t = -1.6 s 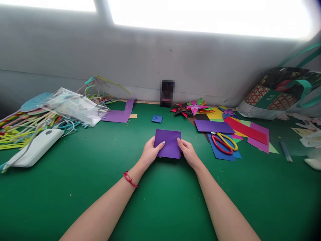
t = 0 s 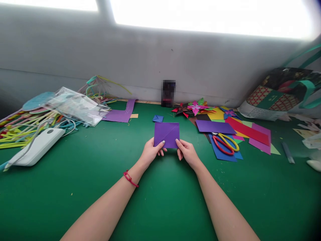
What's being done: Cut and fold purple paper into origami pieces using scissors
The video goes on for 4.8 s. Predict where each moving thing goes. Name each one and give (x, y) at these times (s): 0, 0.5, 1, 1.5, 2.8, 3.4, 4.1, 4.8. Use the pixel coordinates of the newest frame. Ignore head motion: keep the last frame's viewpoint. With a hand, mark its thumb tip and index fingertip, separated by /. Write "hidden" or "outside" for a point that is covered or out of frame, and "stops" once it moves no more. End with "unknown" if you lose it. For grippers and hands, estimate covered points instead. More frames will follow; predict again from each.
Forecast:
folded purple paper: (167, 135) (168, 136) (173, 152) (174, 154) (168, 135) (160, 134) (162, 134) (165, 132)
left hand: (166, 142)/(163, 141) (166, 141)/(165, 144) (158, 136)/(161, 133) (162, 142)/(166, 136) (159, 139)/(157, 143) (156, 136)/(158, 137) (160, 139)/(160, 140) (153, 136)/(156, 134)
right hand: (176, 141)/(176, 149) (178, 140)/(176, 147) (182, 143)/(186, 150) (183, 143)/(186, 151) (183, 140)/(173, 140) (178, 141)/(175, 139) (171, 146)/(168, 149) (178, 140)/(175, 142)

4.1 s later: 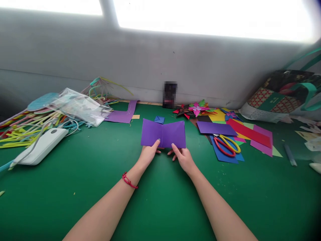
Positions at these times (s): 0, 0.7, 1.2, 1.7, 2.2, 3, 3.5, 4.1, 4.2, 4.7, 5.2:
folded purple paper: (164, 135) (166, 133) (173, 132) (175, 153) (169, 144) (169, 145) (171, 145) (171, 144) (171, 144) (171, 140) (169, 137)
left hand: (161, 140)/(162, 141) (155, 137)/(157, 134) (154, 135)/(157, 132) (169, 148)/(170, 136) (163, 142)/(165, 135) (164, 142)/(164, 132) (165, 142)/(163, 131) (164, 142)/(163, 132) (164, 142)/(164, 132) (173, 152)/(177, 139) (170, 150)/(173, 139)
right hand: (172, 146)/(170, 150) (179, 141)/(176, 143) (188, 137)/(186, 139) (189, 138)/(186, 136) (180, 143)/(180, 132) (179, 145)/(178, 133) (181, 144)/(180, 134) (180, 145)/(179, 134) (180, 145)/(179, 134) (179, 149)/(181, 131) (178, 148)/(176, 138)

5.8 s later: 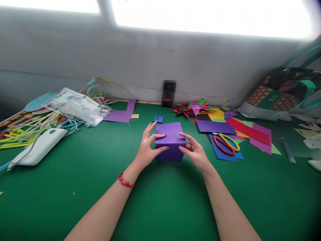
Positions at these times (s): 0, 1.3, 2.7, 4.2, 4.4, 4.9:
folded purple paper: (170, 142) (169, 150) (170, 157) (172, 148) (171, 143) (174, 151)
left hand: (167, 147)/(165, 137) (165, 145)/(163, 149) (167, 145)/(164, 148) (163, 141)/(167, 141) (161, 139)/(165, 137) (168, 144)/(171, 142)
right hand: (181, 147)/(180, 134) (181, 145)/(180, 146) (182, 143)/(181, 152) (188, 138)/(182, 142) (182, 144)/(180, 137) (183, 143)/(179, 139)

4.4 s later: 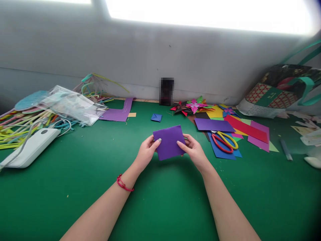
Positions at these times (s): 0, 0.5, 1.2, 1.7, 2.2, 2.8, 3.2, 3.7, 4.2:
folded purple paper: (169, 143) (172, 150) (170, 155) (173, 155) (177, 137) (171, 130) (173, 131) (171, 134) (171, 135)
left hand: (159, 138)/(163, 136) (166, 143)/(170, 141) (164, 143)/(163, 150) (168, 143)/(168, 147) (176, 126)/(176, 128) (169, 118)/(166, 129) (169, 121)/(166, 130) (169, 123)/(163, 132) (170, 124)/(162, 133)
right hand: (181, 143)/(178, 136) (181, 142)/(178, 138) (179, 143)/(176, 143) (182, 142)/(180, 143) (183, 125)/(181, 125) (178, 120)/(176, 121) (181, 123)/(175, 123) (182, 125)/(176, 129) (182, 125)/(175, 130)

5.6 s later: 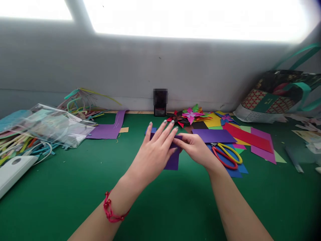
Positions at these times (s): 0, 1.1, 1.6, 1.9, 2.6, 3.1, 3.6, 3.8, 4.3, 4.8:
folded purple paper: (173, 155) (167, 154) (167, 156) (167, 156) (172, 158) (172, 171) (174, 168) (178, 166) (183, 163) (183, 167)
left hand: (175, 146)/(178, 129) (165, 142)/(166, 144) (165, 143)/(166, 144) (165, 143)/(165, 145) (168, 147)/(169, 148) (171, 160)/(161, 170) (171, 159)/(159, 170) (173, 158)/(158, 172) (182, 167)/(174, 170) (181, 159)/(173, 171)
right hand: (174, 140)/(173, 148) (175, 141)/(173, 146) (175, 141)/(174, 146) (175, 141)/(175, 148) (178, 143)/(175, 147) (174, 154)/(172, 160) (177, 150)/(175, 156) (183, 146)/(181, 153) (194, 140)/(193, 146) (193, 141)/(191, 147)

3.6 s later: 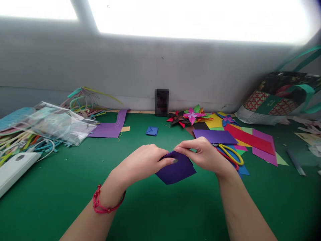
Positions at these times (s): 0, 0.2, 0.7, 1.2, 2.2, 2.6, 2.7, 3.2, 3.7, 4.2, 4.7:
folded purple paper: (176, 168) (180, 166) (185, 163) (186, 167) (186, 165) (186, 167) (184, 167) (185, 164) (186, 165) (188, 165) (184, 159)
left hand: (173, 159)/(161, 169) (175, 157)/(160, 171) (184, 166)/(176, 170) (183, 159)/(175, 171) (182, 161)/(178, 170) (178, 159)/(174, 170) (177, 158)/(175, 169) (178, 154)/(173, 163) (178, 160)/(174, 172) (183, 161)/(183, 159) (181, 159)/(184, 153)
right hand: (180, 150)/(177, 156) (185, 146)/(184, 152) (197, 140)/(195, 146) (195, 141)/(193, 148) (197, 139)/(196, 146) (197, 140)/(195, 146) (196, 141)/(194, 147) (196, 137)/(193, 142) (195, 139)/(192, 142) (198, 137)/(194, 140) (197, 136)/(193, 138)

